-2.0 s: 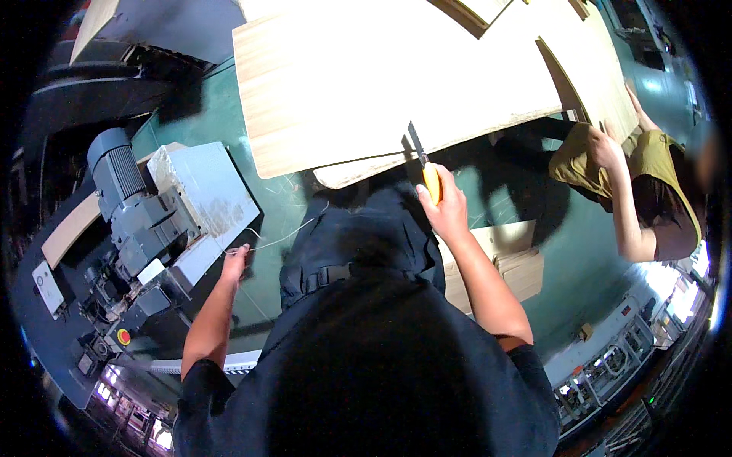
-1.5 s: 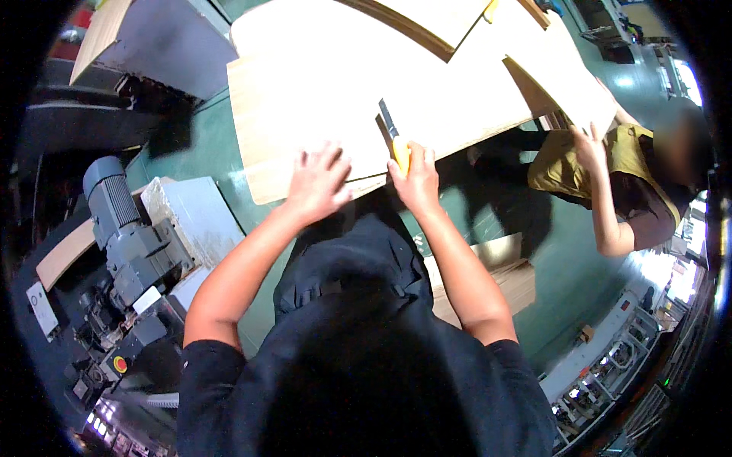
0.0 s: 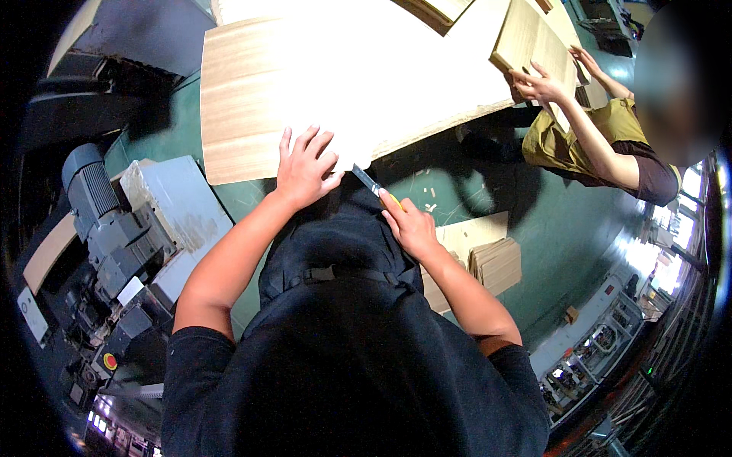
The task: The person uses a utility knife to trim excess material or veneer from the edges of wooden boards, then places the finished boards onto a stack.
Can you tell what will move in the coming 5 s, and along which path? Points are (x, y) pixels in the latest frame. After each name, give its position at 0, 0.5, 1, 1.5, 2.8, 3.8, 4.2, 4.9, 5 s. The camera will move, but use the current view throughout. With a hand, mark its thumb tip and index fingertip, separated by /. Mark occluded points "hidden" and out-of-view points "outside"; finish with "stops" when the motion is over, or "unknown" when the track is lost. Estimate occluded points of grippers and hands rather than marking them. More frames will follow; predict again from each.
yellow utility knife: (379, 191) (378, 154) (375, 163) (385, 183) (377, 165) (369, 165) (371, 170) (378, 193) (379, 180)
light wooden board with rounded corners: (288, 96) (286, 98) (284, 98) (286, 97) (285, 102) (279, 108) (295, 93) (309, 92) (310, 95)
left hand: (337, 175)/(332, 160) (335, 177)/(330, 162) (334, 177)/(330, 162) (333, 174)/(329, 160) (323, 182)/(323, 168) (250, 195)/(244, 196) (244, 147)/(235, 139) (337, 178)/(307, 116) (338, 179)/(306, 118)
right hand: (383, 216)/(378, 193) (387, 179)/(381, 159) (388, 184)/(379, 162) (394, 208)/(387, 186) (386, 192)/(380, 168) (380, 188)/(372, 165) (379, 197)/(374, 173) (381, 219)/(381, 195) (382, 206)/(382, 183)

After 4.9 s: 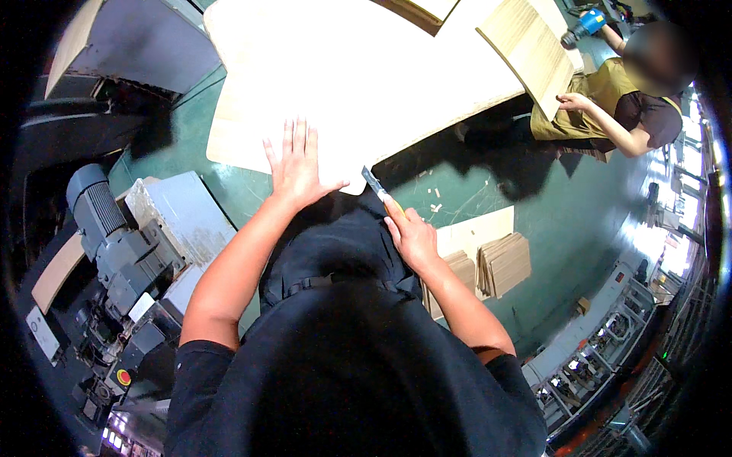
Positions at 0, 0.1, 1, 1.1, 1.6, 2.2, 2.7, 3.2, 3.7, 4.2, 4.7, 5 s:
yellow utility knife: (383, 195) (384, 183) (356, 181) (359, 176) (346, 188) (335, 217) (373, 172) (389, 154) (387, 171) (433, 117) (405, 283) (404, 274)
light wooden board with rounded corners: (309, 101) (309, 103) (311, 106) (313, 104) (313, 105) (327, 102) (324, 101) (327, 102) (324, 104) (321, 103) (324, 113) (327, 103)
left hand: (342, 183)/(308, 124) (342, 184)/(308, 126) (313, 198)/(302, 129) (333, 206)/(311, 138) (309, 204)/(306, 140) (314, 206)/(319, 140) (312, 204)/(317, 141) (309, 207)/(313, 144) (307, 206)/(312, 140) (302, 205)/(305, 141) (308, 209)/(307, 149) (319, 192)/(313, 143)
right hand: (388, 221)/(386, 197) (388, 209)/(386, 185) (360, 214)/(361, 188) (362, 210)/(365, 182) (347, 224)/(347, 192) (322, 243)/(337, 217) (361, 204)/(374, 179) (382, 182)/(392, 158) (378, 199)/(390, 176) (428, 144)/(438, 123) (407, 285)/(404, 281) (398, 277)/(401, 278)

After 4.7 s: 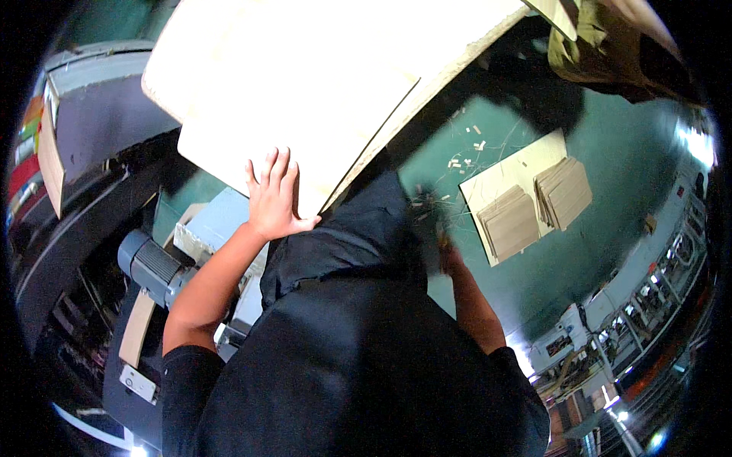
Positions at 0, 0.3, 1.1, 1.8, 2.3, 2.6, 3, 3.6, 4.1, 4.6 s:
yellow utility knife: (443, 236) (439, 229) (451, 237) (469, 126) (433, 100) (430, 106) (451, 115) (431, 115) (449, 139) (426, 63)
light wooden board with rounded corners: (295, 113) (291, 107) (290, 109) (286, 96) (292, 107) (295, 108) (293, 112) (294, 105) (292, 101) (290, 99)
left hand: (317, 218)/(292, 162) (320, 202)/(294, 156) (346, 161)/(329, 124) (404, 120)/(401, 94) (386, 122)/(405, 100) (386, 127)/(405, 102) (389, 127)/(407, 104) (385, 127)/(403, 103) (378, 123)/(398, 101) (381, 120)/(400, 97)
right hand: (444, 239)/(441, 233) (433, 234)/(437, 233) (439, 219)/(431, 219) (466, 150)/(473, 118) (453, 135)/(438, 96) (457, 141)/(437, 99) (465, 140)/(437, 102) (442, 132)/(419, 100) (465, 163)/(451, 135) (419, 84)/(427, 65)

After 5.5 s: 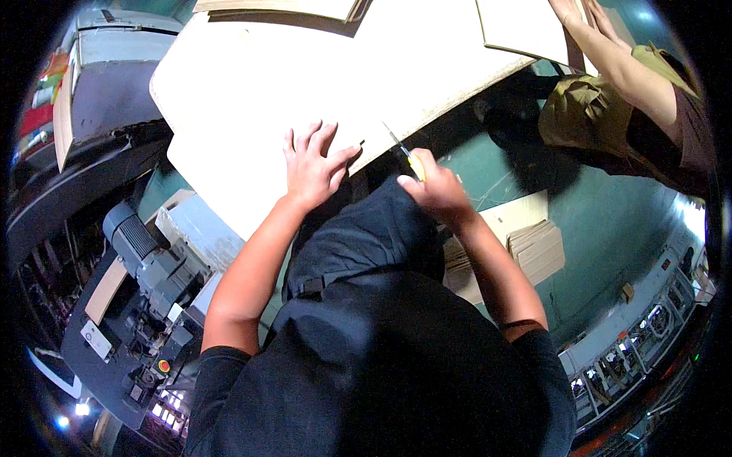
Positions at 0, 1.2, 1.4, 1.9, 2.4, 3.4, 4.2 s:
yellow utility knife: (408, 155) (389, 175) (411, 205) (391, 176) (393, 171) (411, 148) outside
left hand: (338, 168)/(356, 150) (338, 172)/(354, 156) (338, 173)/(354, 157) (338, 170)/(353, 154) (338, 171)/(353, 154) (245, 187)/(229, 174) (230, 192)/(239, 185)
right hand: (406, 175)/(411, 155) (390, 185)/(401, 184) (411, 217)/(422, 213) (390, 185)/(400, 182) (394, 182)/(408, 180) (404, 164)/(413, 153) unknown

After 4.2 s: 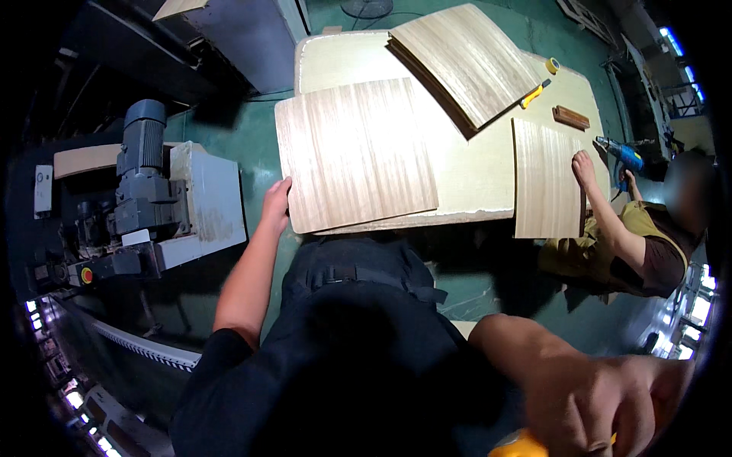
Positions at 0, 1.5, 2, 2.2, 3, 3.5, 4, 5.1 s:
yellow utility knife: (538, 443) (404, 219) (417, 126) (455, 118) (422, 153) (435, 236) (407, 257) (414, 250)
light wooden board with rounded corners: (357, 154) (328, 65) (302, 73) (302, 63) (342, 147) (343, 161) (341, 154) (339, 156)
left hand: (289, 176)/(296, 177) (223, 98)/(243, 81) (236, 31)/(264, 10) (157, 86)/(221, 42) (273, 177)/(278, 162) (274, 189)/(278, 173) (366, 225)/(373, 185) (371, 226)/(378, 184)

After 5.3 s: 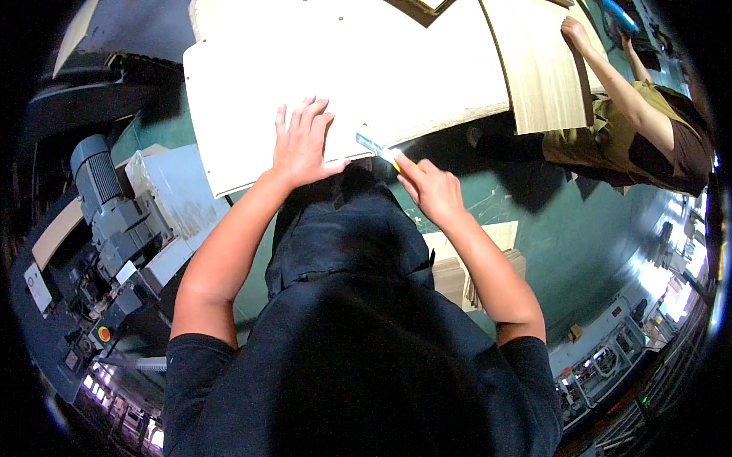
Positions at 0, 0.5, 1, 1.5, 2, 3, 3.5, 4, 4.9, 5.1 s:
yellow utility knife: (388, 157) (380, 198) (374, 143) (383, 171) (366, 171) (375, 221) (366, 207) (365, 190) stops
left hand: (340, 160)/(330, 114) (321, 201)/(320, 152) (318, 202)/(323, 157) (308, 200)/(319, 156) (315, 200)/(330, 158) (317, 185)/(346, 170) (319, 179)/(345, 165) (319, 176)/(343, 163) (313, 187)/(350, 154) (317, 186)/(367, 138)
right hand: (401, 179)/(395, 156) (393, 217)/(381, 192) (388, 169)/(384, 145) (363, 188)/(375, 176) (345, 187)/(358, 179) (375, 238)/(387, 222) (374, 228)/(373, 202) (374, 210)/(370, 184) (372, 198)/(367, 171) (372, 204)/(366, 177)

